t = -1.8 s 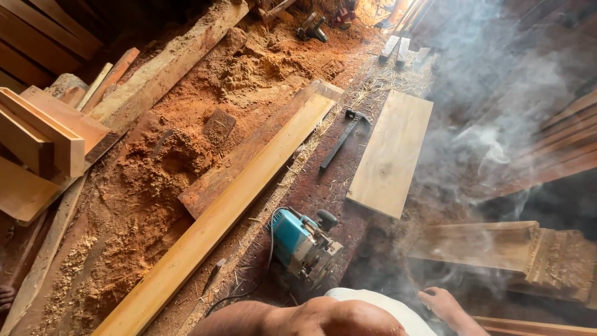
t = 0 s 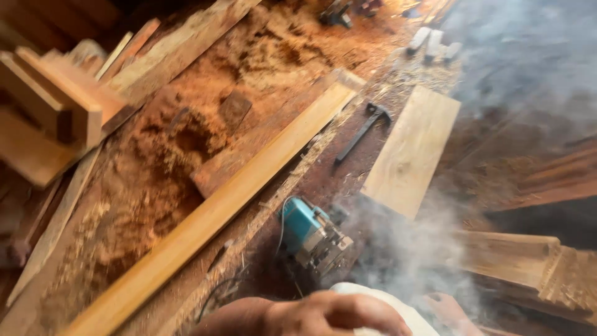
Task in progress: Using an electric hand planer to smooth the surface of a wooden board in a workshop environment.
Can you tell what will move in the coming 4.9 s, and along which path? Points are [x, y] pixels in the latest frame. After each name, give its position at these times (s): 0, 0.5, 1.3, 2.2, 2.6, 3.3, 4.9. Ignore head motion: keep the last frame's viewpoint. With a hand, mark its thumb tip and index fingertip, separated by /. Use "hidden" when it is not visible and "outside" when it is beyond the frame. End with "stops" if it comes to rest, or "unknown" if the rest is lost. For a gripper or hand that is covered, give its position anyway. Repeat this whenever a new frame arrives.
right hand: [424, 298]/[424, 301] [431, 305]/[433, 306] [416, 303]/[425, 307] [404, 289]/[410, 293] [378, 237]/[380, 237] [321, 214]/[334, 219] [328, 213]/[334, 213]

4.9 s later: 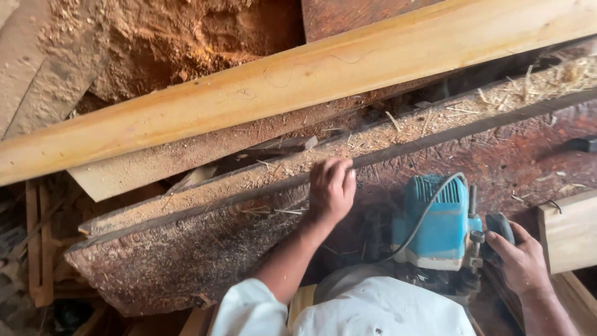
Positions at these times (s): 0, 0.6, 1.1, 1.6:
teal electric router: [438, 231] [442, 252] outside outside
left hand: [351, 170]/[351, 163] [386, 230]/[382, 235] unknown
right hand: [488, 232]/[490, 224] [492, 259]/[496, 255] outside outside

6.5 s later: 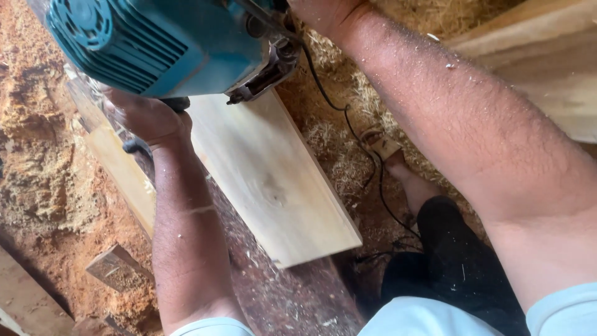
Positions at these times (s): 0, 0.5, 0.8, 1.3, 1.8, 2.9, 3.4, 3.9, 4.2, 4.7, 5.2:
teal electric router: [173, 42] [270, 181] [306, 228] [360, 304] [377, 328] outside outside [177, 10] [306, 223] outside outside
left hand: [107, 84]/[135, 74] [219, 220]/[227, 208] [253, 269]/[261, 257] [290, 304]/[301, 292] [281, 324]/[298, 309] outside outside [75, 36]/[116, 42] [218, 201]/[238, 192] outside outside

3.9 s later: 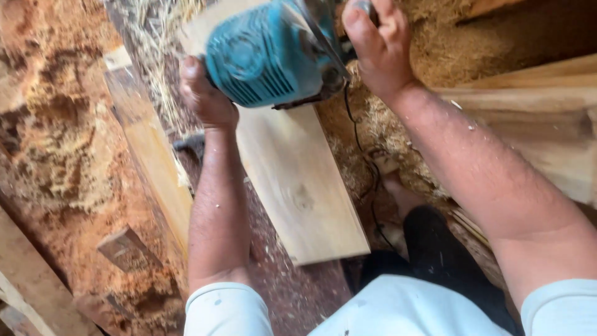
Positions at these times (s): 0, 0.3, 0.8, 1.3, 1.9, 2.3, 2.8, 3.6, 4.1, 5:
teal electric router: [275, 56] [352, 239] outside outside outside stops
short pale wooden board: [285, 154] [285, 154] [285, 154] [285, 154] [288, 137] [333, 124] [363, 234] [399, 192] [320, 141] [308, 130]
left hand: [191, 64]/[213, 68] [270, 205]/[284, 198] outside outside [313, 265]/[287, 266] [353, 264]/[337, 258] [354, 300]/[349, 302] [351, 271]/[333, 268] [266, 175]/[270, 175] [307, 256]/[287, 257]

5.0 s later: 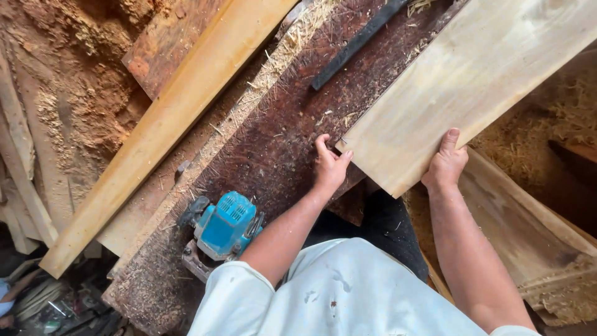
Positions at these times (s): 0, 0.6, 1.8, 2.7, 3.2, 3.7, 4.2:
teal electric router: [224, 231] [224, 231] [224, 231] [224, 231] [221, 244] [288, 254] [458, 222]
short pale wooden board: [462, 79] [432, 109] stops
black claw hammer: [362, 39] [362, 39] [324, 151] [341, 92] stops
left hand: [351, 154]/[330, 136] [242, 189]/[237, 178] [312, 206]/[304, 198] [301, 147]/[295, 128] [208, 210]/[200, 198] [254, 205]/[249, 192] [416, 141]/[415, 141]
right hand: [457, 128]/[451, 139] [422, 169]/[429, 170] [355, 178]/[382, 144] [354, 179]/[383, 144] [264, 251]/[264, 265] [311, 272]/[323, 258] [496, 245]/[492, 230]

